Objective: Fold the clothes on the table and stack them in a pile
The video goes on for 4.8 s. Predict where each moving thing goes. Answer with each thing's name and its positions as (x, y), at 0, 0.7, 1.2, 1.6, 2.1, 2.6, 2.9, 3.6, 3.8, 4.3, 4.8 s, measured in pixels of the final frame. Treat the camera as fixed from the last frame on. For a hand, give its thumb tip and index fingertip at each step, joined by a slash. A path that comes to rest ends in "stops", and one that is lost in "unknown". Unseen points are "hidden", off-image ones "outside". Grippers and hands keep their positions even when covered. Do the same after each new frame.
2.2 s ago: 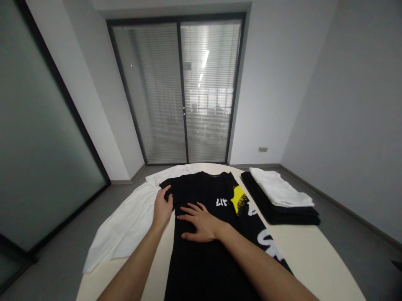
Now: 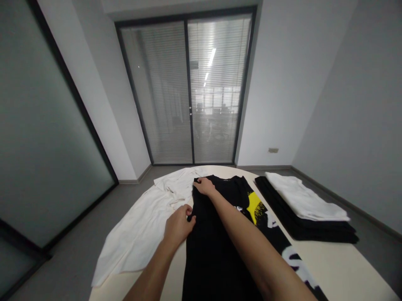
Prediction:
black T-shirt with white and yellow print: (223, 234) (226, 237) (229, 240) (237, 242) (241, 242) (245, 248) (246, 249) (247, 253) (250, 254) (254, 256) (256, 258)
left hand: (192, 217)/(191, 213) (189, 213)/(190, 214) (200, 212)/(195, 205) (218, 224)/(212, 214) (217, 240)/(232, 242) (221, 273)/(232, 276) (232, 267)/(237, 274) outside (254, 297)/(265, 300) outside outside
right hand: (194, 182)/(197, 184) (205, 192)/(202, 189) (205, 211)/(206, 206) (210, 202)/(211, 201) (220, 207)/(217, 201) (235, 196)/(232, 193) (249, 215)/(243, 211) (229, 216)/(231, 222) (233, 212)/(232, 215) (237, 214)/(234, 209) (239, 213)/(238, 209)

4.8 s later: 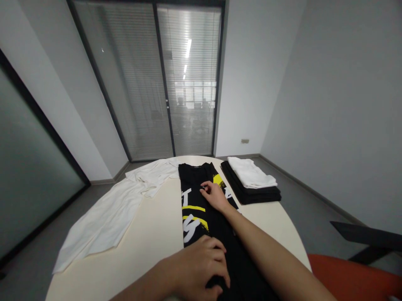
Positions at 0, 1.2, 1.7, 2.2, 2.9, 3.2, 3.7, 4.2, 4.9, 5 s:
black T-shirt with white and yellow print: (209, 219) (209, 216) (207, 212) (206, 207) (208, 208) (208, 208) (209, 212) stops
left hand: (222, 293)/(229, 291) (209, 240)/(215, 224) (196, 216)/(204, 213) (188, 211)/(194, 201) (190, 212)/(195, 199) (190, 212)/(195, 199) (192, 211)/(194, 199) (190, 208)/(191, 198) stops
right hand: (201, 190)/(202, 187) (203, 191)/(202, 187) (195, 177)/(196, 175) (181, 164)/(182, 165) (191, 170)/(193, 169) (195, 169)/(194, 167) (201, 181)/(202, 178) (207, 180)/(206, 178) (203, 175)/(203, 169) (206, 174)/(204, 170)

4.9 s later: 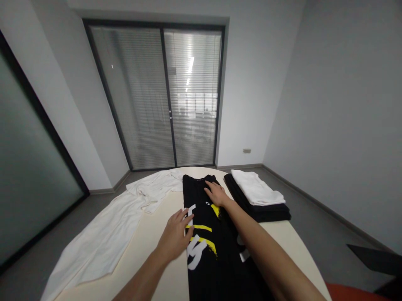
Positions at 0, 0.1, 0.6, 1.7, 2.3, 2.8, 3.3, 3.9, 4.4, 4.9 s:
black T-shirt with white and yellow print: (212, 231) (213, 232) (214, 236) (216, 239) stops
left hand: (191, 226)/(194, 215) (191, 226)/(194, 215) (187, 226)/(189, 219) (218, 270)/(224, 264) outside outside (183, 281)/(194, 275) outside/(191, 284) (182, 297)/(192, 285) (183, 297)/(193, 285)
right hand: (206, 189)/(206, 182) (209, 188)/(207, 183) (225, 220)/(219, 214) (220, 225)/(216, 227) (220, 225)/(215, 228) (219, 228)/(213, 227) (226, 227)/(225, 227) (238, 242)/(237, 235) (231, 252)/(222, 250) (231, 252)/(222, 252)

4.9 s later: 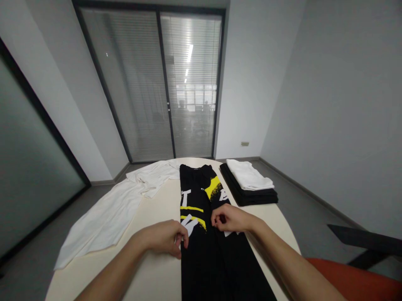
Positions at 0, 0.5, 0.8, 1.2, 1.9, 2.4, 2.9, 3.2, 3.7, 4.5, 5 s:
black T-shirt with white and yellow print: (209, 217) (209, 218) (209, 218) (209, 218) (209, 218) (206, 209) (206, 207) (205, 203) (204, 203) (200, 209) (196, 226)
left hand: (178, 260)/(187, 252) (183, 279)/(188, 271) (180, 271)/(185, 270) (177, 270)/(185, 267) (188, 255)/(191, 255) (186, 198)/(182, 200) (181, 195)/(178, 196) (182, 195)/(181, 189) (182, 207)/(179, 195) (175, 219)/(182, 213) (162, 251)/(174, 244)
right hand: (222, 227)/(214, 228) (232, 223)/(235, 222) (242, 236)/(247, 234) (241, 236)/(244, 221) (243, 238)/(236, 229) (231, 196)/(228, 195) (234, 189)/(232, 190) (228, 196)/(224, 185) (233, 209)/(219, 199) (231, 215)/(223, 214) (231, 253)/(224, 245)

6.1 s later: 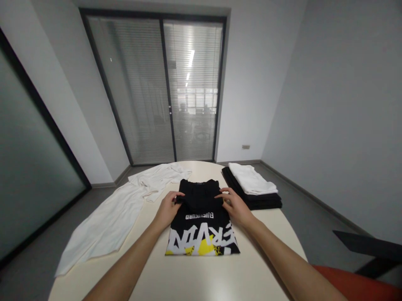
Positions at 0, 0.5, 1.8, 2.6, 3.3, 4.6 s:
left hand: (180, 202)/(184, 196) (183, 178)/(184, 179) (182, 200)/(178, 186) (177, 231)/(170, 207) (174, 235)/(176, 218) (180, 197)/(182, 192)
right hand: (222, 201)/(215, 198) (217, 179)/(218, 184) (220, 194)/(219, 188) (221, 220)/(218, 207) (231, 244)/(232, 229) (220, 199)/(217, 190)

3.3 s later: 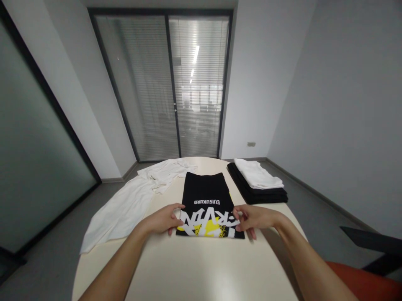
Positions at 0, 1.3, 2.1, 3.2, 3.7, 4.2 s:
left hand: (183, 223)/(184, 209) (188, 190)/(189, 186) (189, 188)/(189, 180) (188, 188)/(189, 180) (189, 182)/(191, 179) (194, 177)/(195, 176)
right hand: (236, 232)/(237, 219) (225, 192)/(223, 185) (226, 192)/(224, 185) (224, 177)/(225, 173) (224, 179)/(222, 175) (224, 177)/(219, 171)

